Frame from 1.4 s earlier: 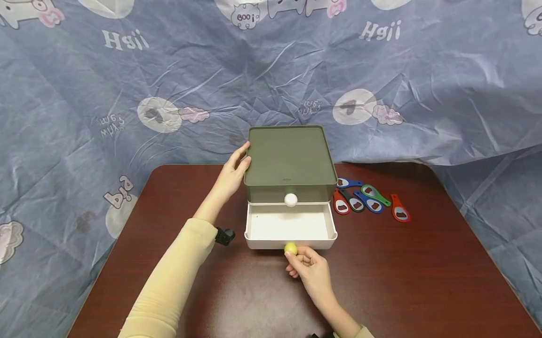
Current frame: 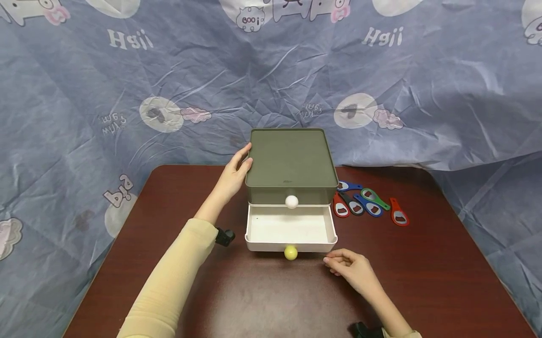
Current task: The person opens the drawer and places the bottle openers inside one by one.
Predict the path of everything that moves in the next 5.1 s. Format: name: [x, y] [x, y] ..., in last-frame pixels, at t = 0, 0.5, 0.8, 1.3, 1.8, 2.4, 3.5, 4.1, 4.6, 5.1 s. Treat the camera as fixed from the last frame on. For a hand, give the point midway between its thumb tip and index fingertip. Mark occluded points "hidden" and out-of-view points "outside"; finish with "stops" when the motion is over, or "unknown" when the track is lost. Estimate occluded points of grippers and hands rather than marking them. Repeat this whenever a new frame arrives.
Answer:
red bottle opener: [398, 213] [398, 213] [398, 213] [398, 213] [396, 211] [394, 215] [323, 212] [297, 229] [292, 235] [293, 236]
right hand: [332, 258] [379, 220] [397, 210] [412, 211] [410, 215] [404, 216] [333, 211] [304, 231] [302, 233] [311, 221]

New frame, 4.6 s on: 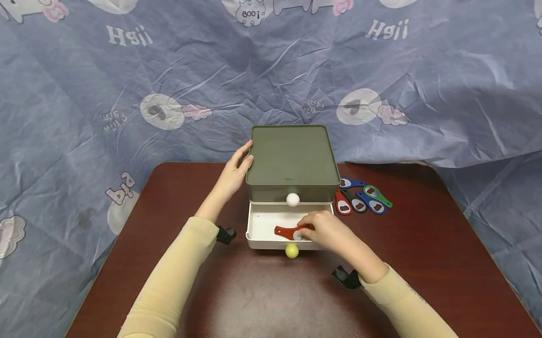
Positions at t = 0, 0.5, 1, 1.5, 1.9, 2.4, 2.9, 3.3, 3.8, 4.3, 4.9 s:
black bottle opener: [355, 202] [355, 202] [355, 202] [355, 202] [355, 202] [354, 201] [355, 202] [355, 207] [361, 205] [364, 192] [314, 221]
right hand: [303, 232] [312, 220] [353, 190] [366, 195] [368, 201] [365, 202] [362, 204] [364, 206] [370, 200] [372, 188] [323, 217]

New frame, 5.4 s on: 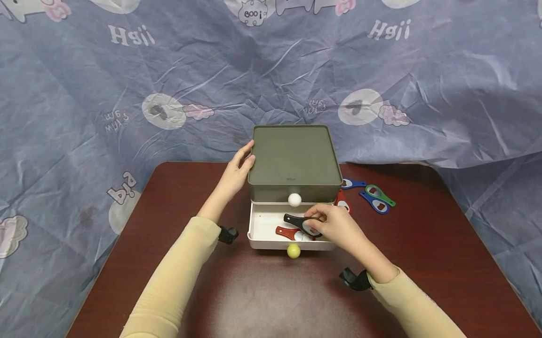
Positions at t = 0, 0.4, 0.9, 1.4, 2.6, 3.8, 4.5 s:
right hand: [311, 222] [308, 225] [311, 225] [313, 218] [354, 196] [348, 204] [360, 200]

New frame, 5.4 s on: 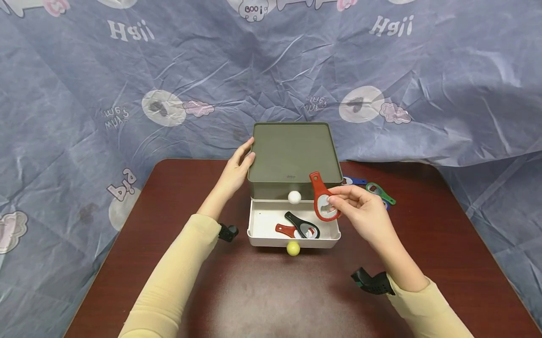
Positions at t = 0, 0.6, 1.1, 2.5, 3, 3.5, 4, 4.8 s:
white drawer with yellow knob: [294, 228] [294, 228] [294, 228] [294, 228] [294, 228] [295, 224] [294, 211] [292, 207]
red bottle opener: [324, 199] [289, 219] [285, 229] [285, 230] [285, 230] [285, 230] hidden hidden
right hand: [335, 196] [299, 217] [295, 229] [294, 280] [293, 258] [294, 248] [294, 226] [292, 233]

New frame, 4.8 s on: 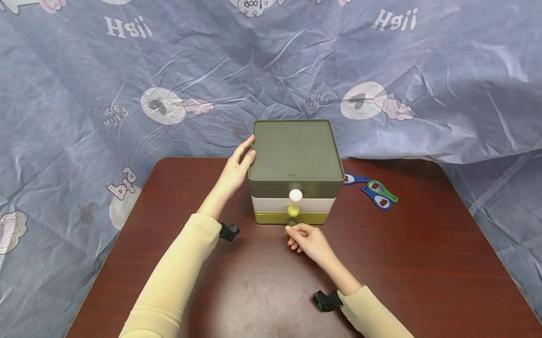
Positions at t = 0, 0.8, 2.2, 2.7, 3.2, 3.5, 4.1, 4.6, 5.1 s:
yellow drawer with dark green knob: [291, 219] [292, 219] [291, 237] stops
right hand: [293, 232] [296, 226] [294, 261] [295, 263] [296, 264] [306, 261] [378, 195] [388, 199] [388, 200]

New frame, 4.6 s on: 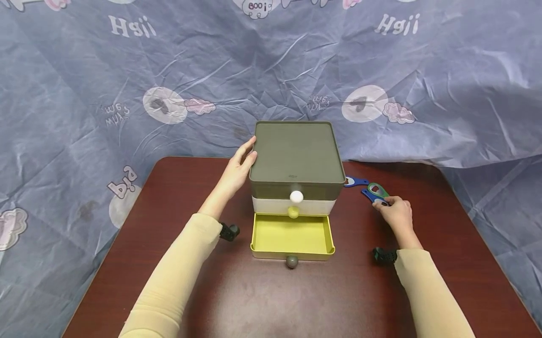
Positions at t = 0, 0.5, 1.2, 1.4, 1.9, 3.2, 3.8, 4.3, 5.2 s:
blue bottle opener: [375, 199] [376, 200] [373, 211] [369, 212] [351, 218] [296, 245] stops
right hand: [388, 201] [388, 203] [383, 209] [379, 208] [360, 216] [307, 245] [309, 242] [320, 227] [392, 189]

